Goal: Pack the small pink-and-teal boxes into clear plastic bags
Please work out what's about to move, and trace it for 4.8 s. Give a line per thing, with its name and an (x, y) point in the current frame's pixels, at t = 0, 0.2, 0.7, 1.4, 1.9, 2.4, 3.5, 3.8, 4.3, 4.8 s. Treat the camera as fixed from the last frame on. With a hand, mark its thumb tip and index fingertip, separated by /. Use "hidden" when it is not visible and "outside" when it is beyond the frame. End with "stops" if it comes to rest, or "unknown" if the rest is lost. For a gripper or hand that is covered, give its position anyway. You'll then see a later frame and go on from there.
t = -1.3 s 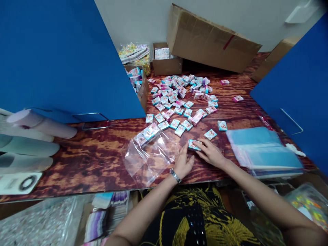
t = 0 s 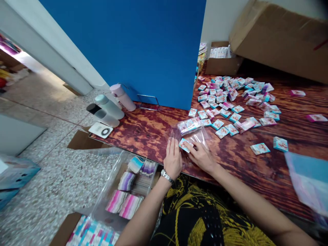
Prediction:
small teal box: (185, 145) (184, 146) (178, 138) (175, 135) (175, 131) (176, 126) stops
small teal box: (280, 144) (280, 144) (280, 144) (280, 144) (280, 144) (280, 144) (264, 122) (239, 139) (232, 148) (227, 147)
left hand: (179, 153)/(178, 139) (178, 153)/(177, 138) (178, 158)/(178, 142) (178, 162)/(179, 144) (178, 161)/(181, 145) (177, 151)/(180, 137) unknown
right hand: (190, 151)/(184, 142) (191, 153)/(184, 144) (186, 145)/(178, 136) (180, 142)/(174, 134) (179, 137)/(174, 130) (187, 143)/(181, 135) (263, 126)/(260, 118) (244, 139)/(240, 130) (259, 129)/(255, 122) (234, 148)/(224, 140)

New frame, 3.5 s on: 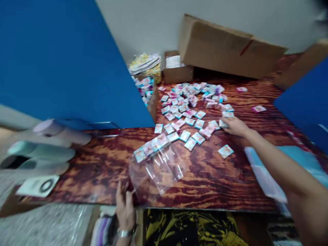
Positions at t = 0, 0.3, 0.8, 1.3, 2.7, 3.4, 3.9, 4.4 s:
small teal box: (224, 123) (208, 146) (204, 156) (200, 156) hidden hidden hidden hidden
small pink box: hidden hidden hidden hidden (185, 112) (200, 165) (203, 164) (203, 164)
right hand: (223, 128)/(219, 121) (209, 150)/(204, 140) (221, 133)/(217, 126) (203, 161)/(193, 155) (185, 116)/(182, 108) (202, 174)/(195, 157) (209, 172)/(203, 162) (208, 171)/(202, 161)

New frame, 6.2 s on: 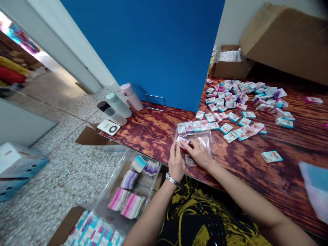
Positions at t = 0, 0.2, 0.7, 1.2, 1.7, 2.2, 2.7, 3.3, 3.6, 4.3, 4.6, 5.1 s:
clear plastic bag holding boxes: (194, 141) (194, 140) (195, 141) (194, 142) (191, 142) (195, 142) (192, 143) (190, 142) (189, 142) (191, 141) (193, 143) (190, 147)
small teal box: (181, 128) (181, 128) (181, 129) (180, 130) (178, 130) (181, 130) (179, 131) (175, 133) (174, 136) stops
small pink box: (183, 142) (185, 142) (186, 143) (182, 142) (177, 142) (180, 141) (175, 143) (173, 145) (173, 148) stops
left hand: (180, 155)/(178, 141) (179, 155)/(177, 141) (181, 158)/(179, 142) (181, 160)/(180, 144) (177, 158)/(177, 144) (184, 161)/(185, 147) (182, 161)/(183, 148) (183, 162)/(184, 149) (184, 163)/(185, 151) (174, 135)/(177, 128) (175, 134)/(177, 129) (186, 168)/(177, 163)
right hand: (191, 148)/(181, 142) (193, 149)/(182, 144) (193, 152)/(183, 146) (187, 150)/(181, 142) (185, 147)/(178, 140) (185, 148)/(180, 140) (184, 149)/(176, 142) (180, 152)/(174, 142) (182, 153)/(175, 142) (180, 156)/(173, 146) (184, 152)/(172, 147) (183, 152)/(171, 147)

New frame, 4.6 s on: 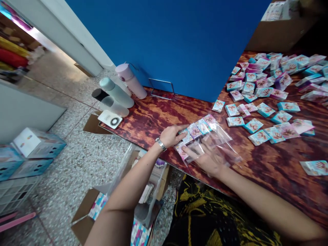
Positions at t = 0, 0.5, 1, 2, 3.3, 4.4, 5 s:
clear plastic bag holding boxes: (208, 144) (204, 150) (206, 149) (202, 150) (205, 147) (199, 144) (194, 147)
small pink box: (182, 150) (182, 149) (180, 142) (176, 140) (177, 139) (174, 139) (172, 139)
left hand: (186, 133)/(188, 125) (199, 176)/(188, 167) (191, 173)/(191, 169) (185, 170)/(185, 167) (152, 188)/(141, 183) (212, 184)/(208, 169) (214, 189)/(207, 172)
right hand: (196, 154)/(182, 149) (195, 155)/(181, 149) (190, 152)/(180, 142) (188, 159)/(182, 152) (186, 157)/(183, 148) (198, 152)/(188, 146) (198, 150)/(194, 141)

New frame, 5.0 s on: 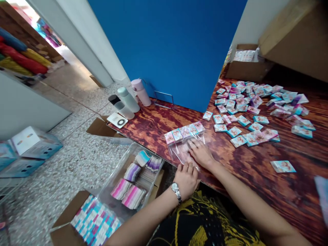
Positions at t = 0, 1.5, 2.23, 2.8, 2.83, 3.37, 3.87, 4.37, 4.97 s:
clear plastic bag holding boxes: (187, 146) (186, 144) (183, 144) (183, 144) (183, 144) (181, 141) (182, 141) (184, 141) (186, 145)
small purple box: hidden hidden hidden hidden hidden (278, 133) (278, 133) (280, 131) (272, 147)
left hand: (201, 180)/(197, 167) (206, 167)/(206, 156) (278, 191)/(299, 188) unknown
right hand: (190, 149)/(187, 141) (253, 142)/(248, 134) (275, 127)/(276, 121) (276, 114)/(282, 106) (273, 115)/(279, 107) (260, 100)/(263, 91) (269, 114)/(268, 107) (284, 133)/(279, 126) (269, 148)/(266, 140)

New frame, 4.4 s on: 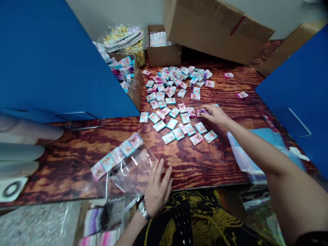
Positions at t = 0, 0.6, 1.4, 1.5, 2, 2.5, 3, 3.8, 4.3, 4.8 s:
clear plastic bag holding boxes: (125, 167) (128, 171) (131, 162) (130, 161) (129, 164) (124, 160) (116, 159) (115, 167) stops
small teal box: (108, 163) (109, 165) (115, 157) (114, 158) (113, 159) (110, 156) (104, 151) (100, 158) stops
small pink box: (98, 171) (99, 173) (106, 166) (105, 167) (103, 169) (100, 164) (93, 159) (89, 166) stops
small teal box: (210, 137) (210, 137) (210, 137) (210, 137) (210, 137) (210, 137) (211, 137) (183, 162) stops
small purple box: (202, 112) (204, 125) (217, 128) (216, 129) (203, 139) (217, 131) (214, 134) (187, 162) stops
left hand: (169, 180)/(173, 168) (168, 194)/(170, 180) (154, 168)/(143, 153) (154, 169)/(144, 155) (155, 173)/(145, 153) (152, 170)/(143, 150) (143, 168)/(138, 147) (143, 183)/(145, 173) (182, 175)/(178, 155) (180, 169)/(180, 151)
right hand: (203, 115)/(200, 110) (201, 129)/(198, 121) (213, 134)/(210, 121) (213, 135)/(210, 122) (201, 145)/(194, 132) (214, 138)/(210, 123) (213, 142)/(206, 126) (188, 169)/(177, 155) (194, 169)/(186, 157) (192, 170)/(184, 161)

